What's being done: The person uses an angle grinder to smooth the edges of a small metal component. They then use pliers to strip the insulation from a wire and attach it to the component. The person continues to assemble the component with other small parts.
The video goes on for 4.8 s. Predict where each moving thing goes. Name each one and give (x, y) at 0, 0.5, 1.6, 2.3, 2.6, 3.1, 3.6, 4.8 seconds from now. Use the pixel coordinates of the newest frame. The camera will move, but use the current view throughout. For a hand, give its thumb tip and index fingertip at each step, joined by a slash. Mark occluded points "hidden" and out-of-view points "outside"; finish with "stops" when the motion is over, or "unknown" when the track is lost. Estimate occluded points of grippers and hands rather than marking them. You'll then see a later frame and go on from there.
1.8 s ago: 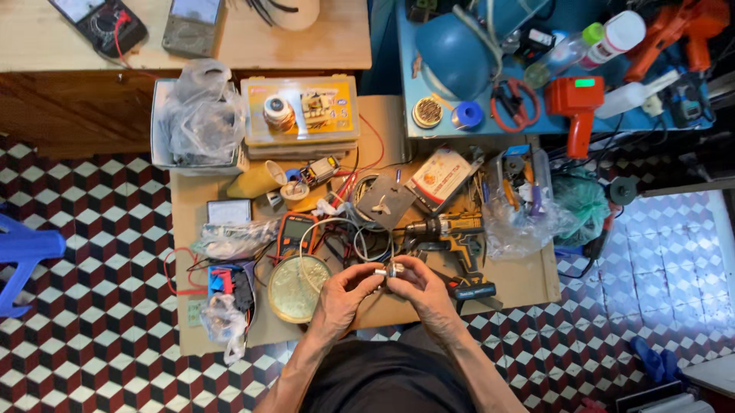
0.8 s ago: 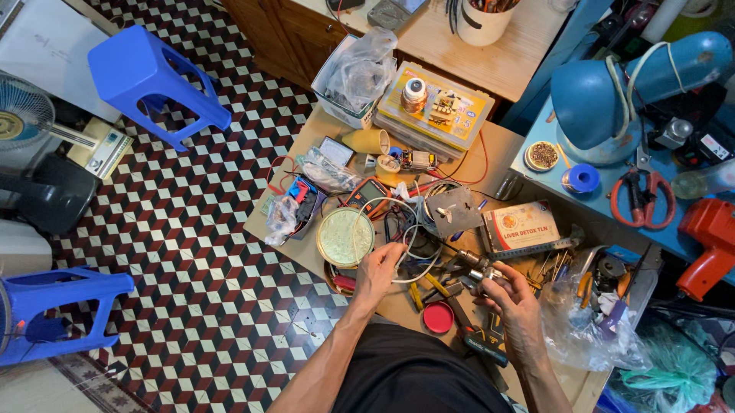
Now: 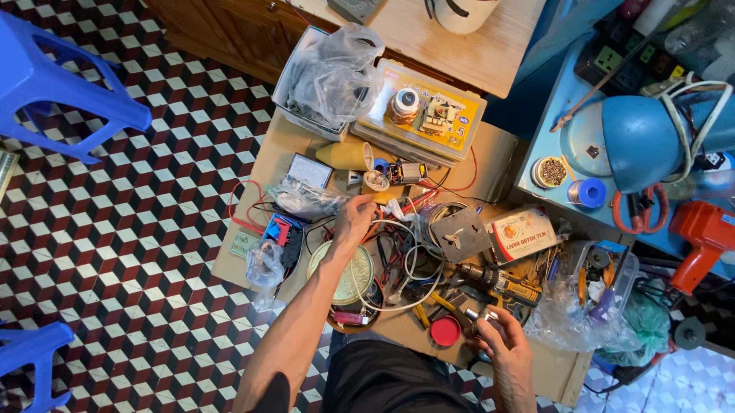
bell-shaped metal blender head: (485, 317) (485, 324) (445, 302) (430, 295) (429, 302) (436, 312) (442, 323) (550, 293)
metal shaft with white plastic coupling: hidden hidden hidden hidden hidden hidden (351, 187) (493, 325)
left hand: (375, 198)/(372, 190) (379, 240)/(382, 232) (362, 236)/(355, 219) (343, 171)/(333, 133) (345, 176)/(342, 142) (356, 190)/(359, 181) (351, 194)/(349, 184) (484, 341)/(478, 321)
right hand: (484, 323)/(487, 309) (484, 326)/(489, 316) (444, 306)/(450, 295) (428, 299)/(439, 290) (426, 305)/(438, 298) (431, 316)/(444, 308) (437, 327)/(450, 318) (564, 306)/(545, 276)

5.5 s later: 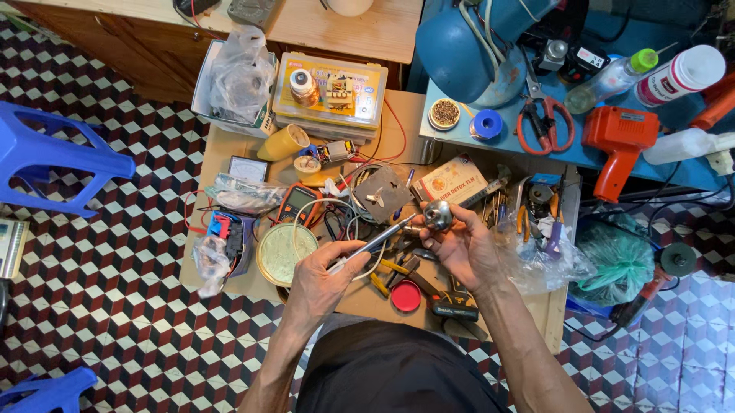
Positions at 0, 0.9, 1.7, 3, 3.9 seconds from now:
bell-shaped metal blender head: (436, 215) (419, 199) (418, 201) (425, 217) (428, 217)
metal shaft with white plastic coupling: (370, 245) (364, 234) (377, 226) (371, 233) (377, 234)
left hand: (364, 257)/(365, 247) (355, 248)/(355, 239) (383, 225)/(385, 214) (374, 235)/(383, 223) (378, 240)/(386, 227)
right hand: (456, 204)/(426, 204) (438, 192)/(415, 190) (435, 194)/(408, 192) (443, 210)/(412, 202) (447, 211)/(418, 204)

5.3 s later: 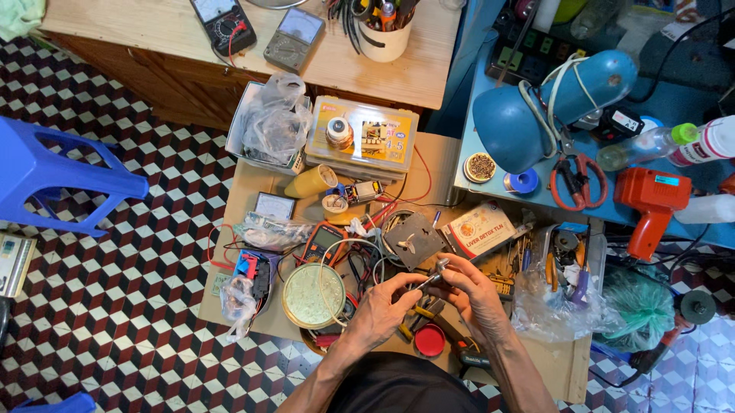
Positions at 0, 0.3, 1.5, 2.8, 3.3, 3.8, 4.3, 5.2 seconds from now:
bell-shaped metal blender head: (441, 270) (444, 269) (460, 269) (517, 222) (510, 226) (494, 241) (481, 253) (479, 260)
metal shaft with white plastic coupling: (416, 288) (417, 285) (421, 287) (491, 230) (485, 241) (474, 258) (452, 272) (454, 276)
left hand: (418, 294)/(422, 277) (418, 291)/(424, 275) (418, 295)/(424, 282) (491, 236)/(497, 223) (485, 247)/(489, 239) (479, 262)/(476, 256) (464, 273)/(457, 268) (457, 278)/(452, 280)
right hand: (450, 273)/(440, 258) (456, 270)/(444, 256) (479, 263)/(457, 259) (535, 216)/(522, 209) (527, 222)/(511, 215) (507, 241)/(495, 233) (489, 254)/(482, 244) (487, 263)/(479, 246)

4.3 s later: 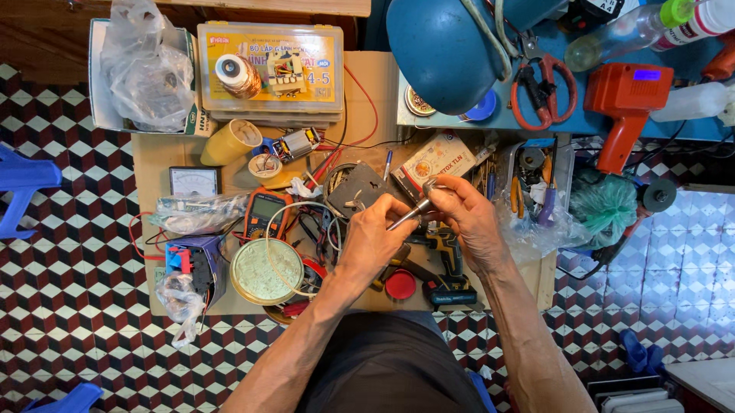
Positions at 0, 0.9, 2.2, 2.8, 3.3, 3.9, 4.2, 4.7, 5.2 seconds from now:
bell-shaped metal blender head: (431, 193) (429, 200) (400, 238) (415, 230) (423, 246) (424, 236) (427, 235) (430, 230) (432, 236)
metal shaft with white plastic coupling: (401, 220) (404, 223) hidden (389, 244) (376, 252) (377, 249) (382, 247) (387, 245) (390, 248)
left hand: (414, 220)/(406, 213) (407, 226)/(404, 226) (395, 250)/(399, 234) (395, 247)/(399, 229) (389, 260)/(389, 245) (390, 256)/(390, 242) (399, 256)/(399, 242) (399, 254)/(401, 238) (405, 255)/(406, 239)
right hand: (438, 194)/(431, 179) (438, 204)/(429, 183) (397, 263)/(398, 206) (414, 248)/(414, 200) (453, 209)/(420, 223) (440, 210)/(421, 222) (468, 191)/(440, 211) (457, 190)/(438, 212) (437, 210)/(431, 223)

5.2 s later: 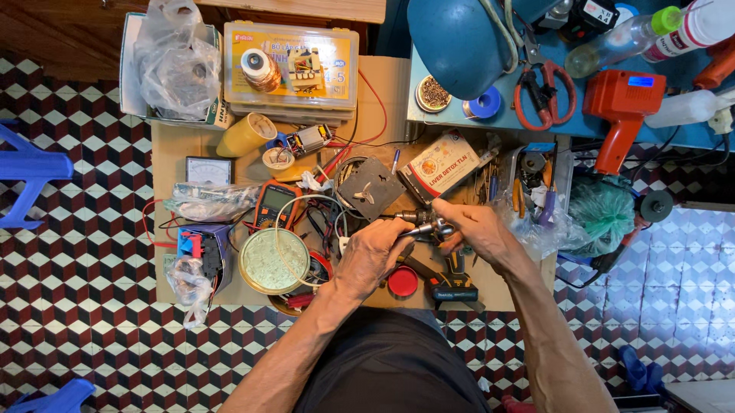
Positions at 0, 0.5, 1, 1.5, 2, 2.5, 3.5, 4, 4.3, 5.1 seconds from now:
bell-shaped metal blender head: (438, 226) (441, 221) (437, 218) (440, 213) (440, 214) (439, 214) (409, 224) (425, 219) (432, 200) (431, 211)
left hand: (411, 242)/(413, 227) (415, 239)/(414, 226) (417, 240)/(411, 221) (416, 237)/(403, 226) (414, 239)/(408, 232) (411, 238)/(406, 237) (393, 241)/(384, 248) (404, 250)/(395, 272) (378, 221)/(408, 254) (419, 238)/(408, 230)
right hand: (443, 202)/(436, 217) (443, 203)/(437, 217) (441, 214)/(434, 209) (443, 223)/(440, 196) (444, 225)/(445, 190) (445, 225)/(445, 189) (406, 245)/(412, 203) (427, 238)/(422, 202) (431, 210)/(430, 193) (425, 229)/(435, 201)

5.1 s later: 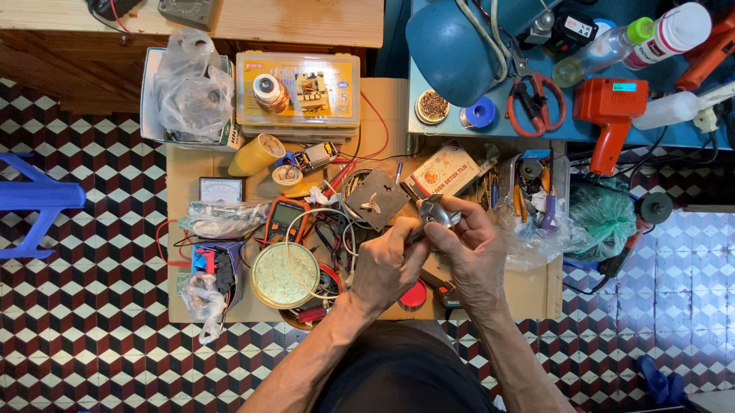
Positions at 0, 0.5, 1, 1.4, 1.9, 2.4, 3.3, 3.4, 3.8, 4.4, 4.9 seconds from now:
bell-shaped metal blender head: (438, 212) (417, 252) (300, 182) (316, 204) (320, 205) (345, 186) (275, 206) (296, 216) (330, 226) (324, 193) (266, 197)
metal shaft with white plastic coupling: (415, 234) (374, 224) (339, 215) (345, 226) (349, 231) (381, 230) (296, 243) (296, 243) (315, 226) (346, 199) (316, 201)
left hand: (427, 238)/(417, 232) (423, 260)/(423, 270) (316, 184)/(338, 191) (326, 200)/(334, 203) (329, 204)/(344, 212) (369, 203)/(390, 213) (294, 224)/(308, 219) (306, 229)/(315, 226) (335, 237)/(337, 230) (346, 197)/(346, 183) (286, 193)/(295, 187)
right hand: (433, 229)/(440, 203) (413, 277)/(418, 229) (424, 247)/(412, 230) (377, 247)/(369, 233) (379, 252)/(375, 245) (415, 264)/(406, 253) (396, 245)/(395, 239) (387, 224)/(390, 215) (374, 210)/(372, 193) (374, 205)/(389, 179) (382, 201)/(407, 182)

